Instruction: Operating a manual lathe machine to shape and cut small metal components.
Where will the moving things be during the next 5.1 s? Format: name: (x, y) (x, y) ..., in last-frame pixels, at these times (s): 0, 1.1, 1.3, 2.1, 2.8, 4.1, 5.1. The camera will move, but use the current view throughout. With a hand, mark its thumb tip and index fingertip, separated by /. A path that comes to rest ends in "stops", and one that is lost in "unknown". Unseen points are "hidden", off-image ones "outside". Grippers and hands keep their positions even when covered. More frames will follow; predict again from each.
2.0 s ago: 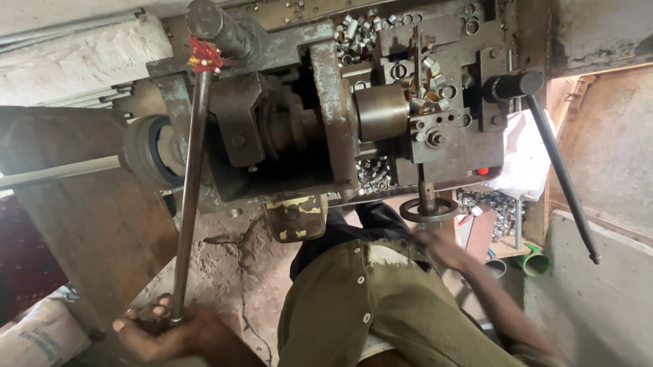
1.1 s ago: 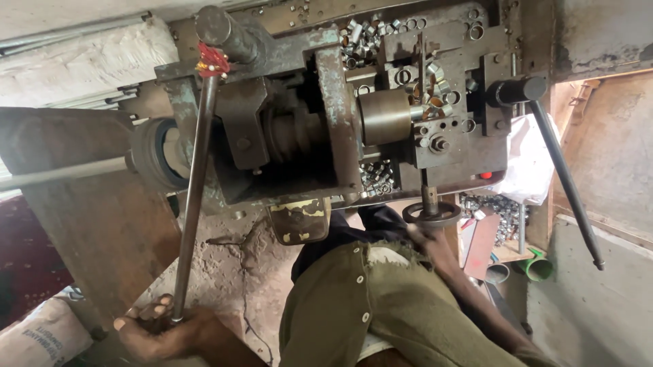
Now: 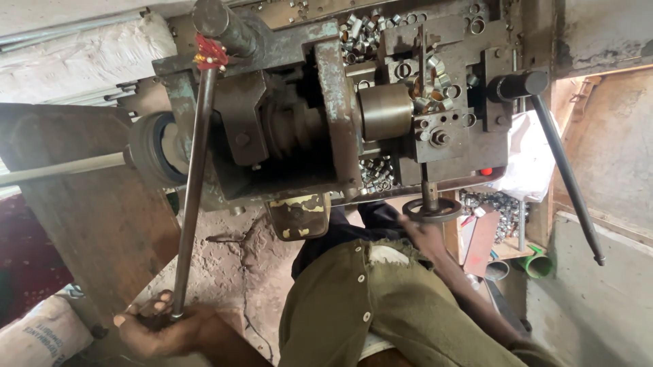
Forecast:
long steel lever with red rag: (193, 189) (194, 187) (208, 184) (197, 190) (201, 188) (207, 185) (211, 170)
left hand: (153, 300)/(123, 317) (149, 298)/(121, 316) (130, 306)/(137, 295) (144, 315)/(134, 309) (133, 319)/(142, 303) (255, 269)/(226, 252) (268, 258)/(240, 231)
right hand: (411, 215)/(412, 218) (443, 224)/(436, 220) (424, 224)/(426, 215) (478, 201)/(453, 218) (432, 212)/(427, 206) (429, 196)/(421, 187) (405, 209)/(401, 202)

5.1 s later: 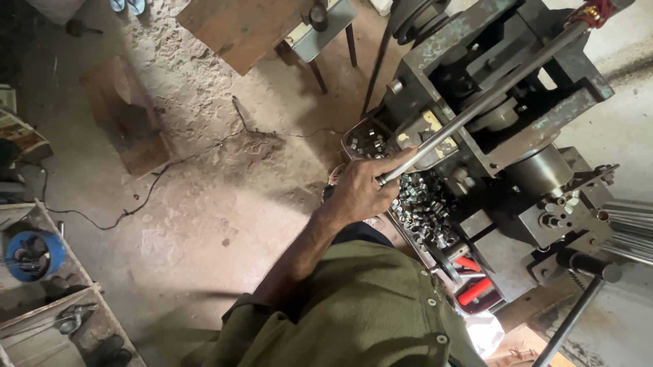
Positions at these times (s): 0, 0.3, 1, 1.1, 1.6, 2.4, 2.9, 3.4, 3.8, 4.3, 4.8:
long steel lever with red rag: (480, 104) (477, 103) (447, 104) (448, 99) (464, 94) (450, 112) stops
dark metal handwheel: hidden hidden (431, 264) (436, 261) (546, 276) stops
left hand: (390, 182)/(411, 148) (388, 181)/(407, 146) (372, 194)/(379, 157) (375, 197)/(378, 160) (413, 186)/(411, 167) (406, 187)/(401, 166) (403, 188)/(398, 171) (406, 191)/(399, 168) (398, 189)/(392, 180) (398, 191)/(393, 175) (403, 193)/(398, 174)
right hand: (403, 274)/(402, 268) (397, 276)/(397, 271) (419, 284)/(420, 287) (432, 288)/(433, 292) (523, 250)/(577, 244) (533, 244)/(570, 211) (535, 225)/(569, 203) (542, 227)/(557, 215) (535, 228)/(548, 215) (544, 223)/(559, 213) (548, 227)/(551, 203)

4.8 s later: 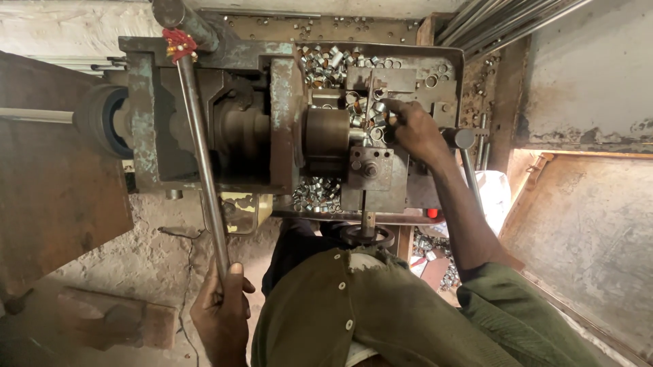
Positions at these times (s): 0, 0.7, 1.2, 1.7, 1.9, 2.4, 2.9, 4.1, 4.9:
small shiny metal ring: hidden (389, 108) (395, 121) (389, 122) (389, 121) (402, 114) (403, 113) (375, 114) (377, 117)
left hand: (237, 267)/(228, 249) (239, 268)/(229, 249) (238, 267)/(229, 249) (239, 268)/(233, 252) (239, 268)/(232, 249) (240, 267)/(229, 247) (241, 267)/(239, 253) (241, 266)/(240, 253) (242, 266)/(248, 262)
right hand: (400, 125)/(384, 104) (388, 120)/(395, 97) (393, 134)/(395, 109) (385, 133)/(392, 125) (386, 129)/(391, 122) (407, 115)/(412, 114) (406, 120)/(405, 117) (381, 116)/(379, 114) (386, 118)/(382, 115)

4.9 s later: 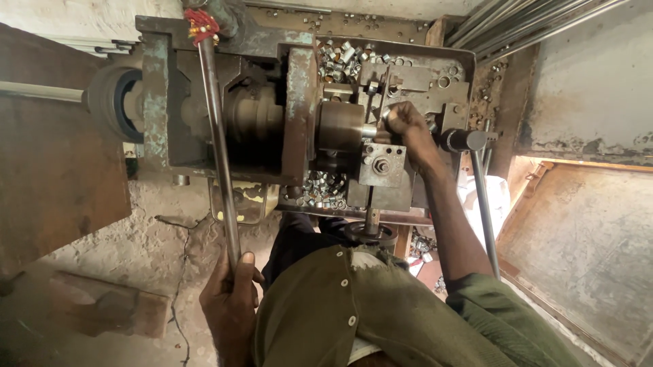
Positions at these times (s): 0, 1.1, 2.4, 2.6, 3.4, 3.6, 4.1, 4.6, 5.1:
long steel lever with red rag: (221, 158) (222, 158) (216, 152) (214, 152) (217, 159) (213, 166) (206, 179) stops
small shiny metal ring: (388, 114) (437, 116) (413, 208) (395, 205) (358, 213) (359, 210) (352, 228) (338, 245) (333, 242)
left hand: (248, 256)/(254, 253) (247, 258)/(250, 252) (237, 254)/(224, 228) (234, 255)/(222, 231) (235, 257)/(231, 245) (231, 263)/(218, 250) (321, 274)/(298, 239) (343, 266)/(336, 237) (334, 257)/(334, 230)
right hand: (397, 115)/(393, 112) (442, 122)/(442, 124) (437, 204)/(416, 218) (416, 211)/(396, 211) (356, 230)/(361, 223) (357, 226)/(362, 220) (361, 237)/(350, 209) (348, 244)/(340, 224) (348, 252)/(340, 241)

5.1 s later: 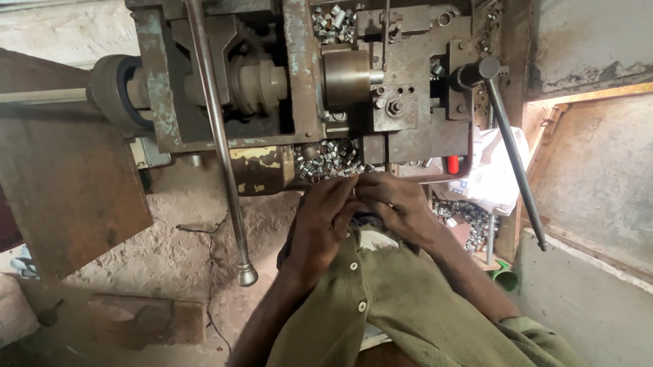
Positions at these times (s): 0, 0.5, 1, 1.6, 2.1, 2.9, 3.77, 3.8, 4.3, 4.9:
small shiny metal ring: (355, 191) (352, 200) (352, 196) (338, 194) (314, 204) (351, 181) (352, 189) (353, 189) (360, 187) (371, 202)
red-handled gauge tool: (453, 164) (453, 164) (453, 164) (453, 164) (456, 170) (462, 180) (385, 195) (386, 195) (391, 192) (397, 211)
left hand: (359, 205)/(354, 176) (356, 214)/(347, 202) (358, 209)/(354, 196) (340, 207)/(334, 193) (315, 218)/(307, 196) (349, 194)/(345, 170) (345, 200)/(349, 178) (345, 200)/(349, 178) (356, 199)/(357, 178) (376, 226)/(373, 187)
right hand: (371, 201)/(362, 190) (362, 215)/(356, 208) (363, 209)/(366, 200) (443, 164)/(447, 167) (436, 161)/(438, 159) (463, 189)/(476, 181) (400, 210)/(402, 196) (400, 210)/(401, 195) (405, 207)/(404, 197) (395, 223)/(391, 197)

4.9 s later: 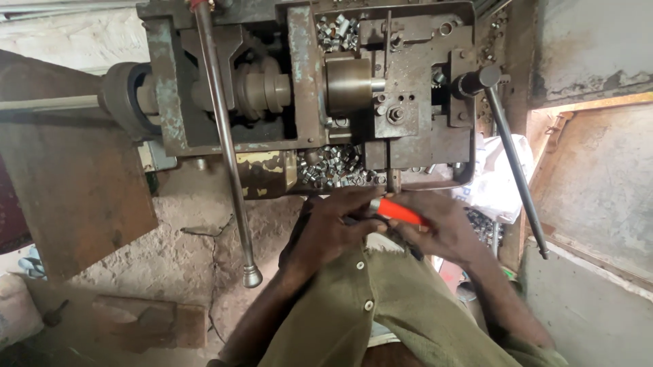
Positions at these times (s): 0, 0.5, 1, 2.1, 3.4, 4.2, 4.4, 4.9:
small shiny metal ring: (375, 204) (368, 217) (335, 204) hidden hidden hidden hidden hidden
red-handled gauge tool: (401, 212) (388, 221) (447, 200) (439, 168) stops
left hand: (381, 227)/(378, 189) (376, 231)/(374, 210) (344, 214)/(341, 197) (237, 223)/(239, 215) (267, 228)/(249, 216) (261, 223)/(251, 221) (265, 226)/(261, 235) (263, 221)/(246, 207)
right hand: (399, 225)/(395, 199) (379, 232)/(383, 211) (436, 203)/(444, 198) (455, 142)/(459, 128) (424, 88)/(431, 80) (423, 29)/(445, 11) (419, 73)/(441, 50) (427, 138)/(434, 134)

